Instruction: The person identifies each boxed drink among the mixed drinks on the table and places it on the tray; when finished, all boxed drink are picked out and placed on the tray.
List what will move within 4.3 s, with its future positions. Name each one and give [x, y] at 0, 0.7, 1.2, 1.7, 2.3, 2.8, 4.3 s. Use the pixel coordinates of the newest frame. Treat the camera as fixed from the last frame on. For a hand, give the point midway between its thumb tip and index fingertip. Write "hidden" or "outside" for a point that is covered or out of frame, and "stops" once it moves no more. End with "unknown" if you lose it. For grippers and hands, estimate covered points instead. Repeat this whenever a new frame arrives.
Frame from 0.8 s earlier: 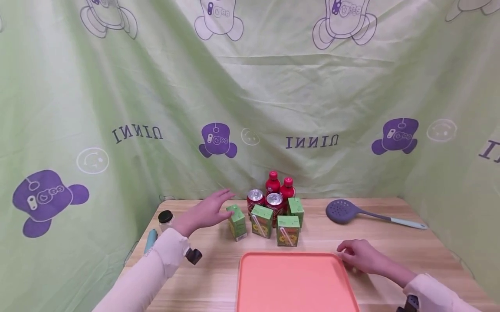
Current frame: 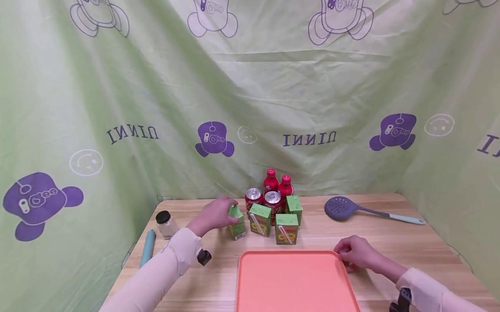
green juice box: [237, 223] [238, 223] [238, 223] [237, 222] [233, 217] [238, 228] [254, 253]
left hand: [238, 214] [240, 215] [240, 214] [240, 214] [235, 206] [240, 219] [257, 244]

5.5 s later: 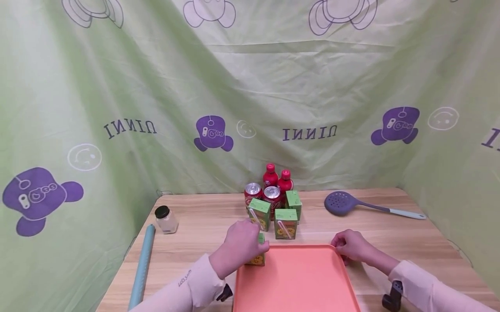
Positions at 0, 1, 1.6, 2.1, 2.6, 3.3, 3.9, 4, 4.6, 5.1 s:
green juice box: [254, 251] [268, 244] stops
green juice box: [259, 214] [260, 215] [262, 217] [260, 218] [260, 219] [260, 220] [259, 216] [259, 213] [265, 212] [278, 219]
left hand: [261, 245] [263, 206] [269, 213] [269, 213] [268, 214] [269, 214] [266, 210] [266, 207] [276, 204] [288, 211]

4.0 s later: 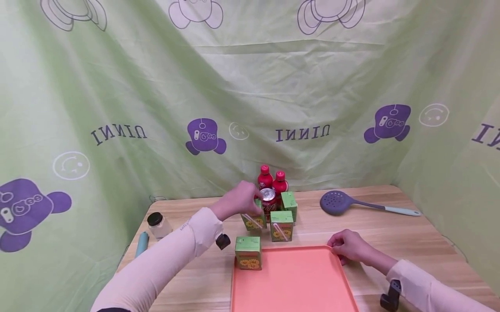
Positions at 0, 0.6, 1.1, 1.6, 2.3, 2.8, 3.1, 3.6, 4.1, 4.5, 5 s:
green juice box: [254, 217] [259, 215] [272, 222] [280, 236] [281, 248] [283, 251] stops
left hand: [261, 210] [270, 207] [282, 214] [292, 229] [290, 241] [291, 245] [293, 247] [296, 248] [289, 226] [282, 217] [291, 215]

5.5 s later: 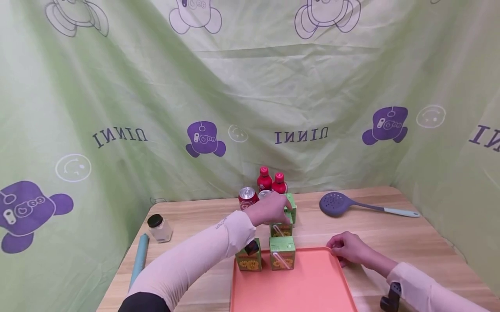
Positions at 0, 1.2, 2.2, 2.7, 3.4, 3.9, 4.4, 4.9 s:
green juice box: [281, 224] [282, 225] [283, 225] [282, 225] [285, 221] [290, 218] [301, 225] [308, 235]
left hand: [292, 219] [292, 224] [289, 227] [290, 227] [292, 215] [298, 213] [307, 216] [316, 226]

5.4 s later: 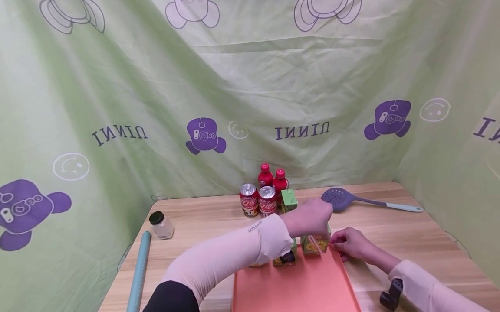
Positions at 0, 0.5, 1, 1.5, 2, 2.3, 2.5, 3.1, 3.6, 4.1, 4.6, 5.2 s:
green juice box: [289, 201] [289, 201] [289, 201] [289, 201] [289, 210] [290, 209] [290, 209] [291, 212] [294, 214] [295, 214] [295, 214] [295, 208]
left hand: [325, 233] [328, 240] [328, 241] [326, 227] [299, 199] [298, 201] [298, 201] [300, 205] [306, 206] [300, 207] [300, 207] [302, 202]

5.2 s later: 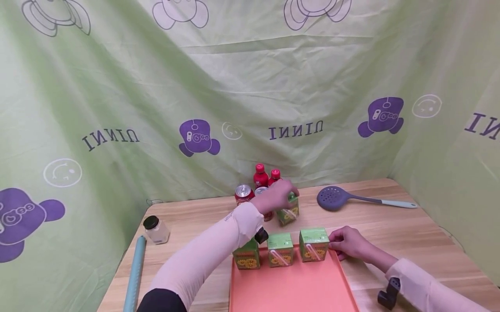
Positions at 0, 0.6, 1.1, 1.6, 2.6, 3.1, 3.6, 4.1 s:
green juice box: [288, 209] [286, 203] [289, 206] [289, 244] [282, 270] [284, 277] [285, 282] [286, 281]
left hand: [297, 202] [292, 196] [293, 198] [294, 241] [290, 281] [294, 287] [296, 290] [295, 283]

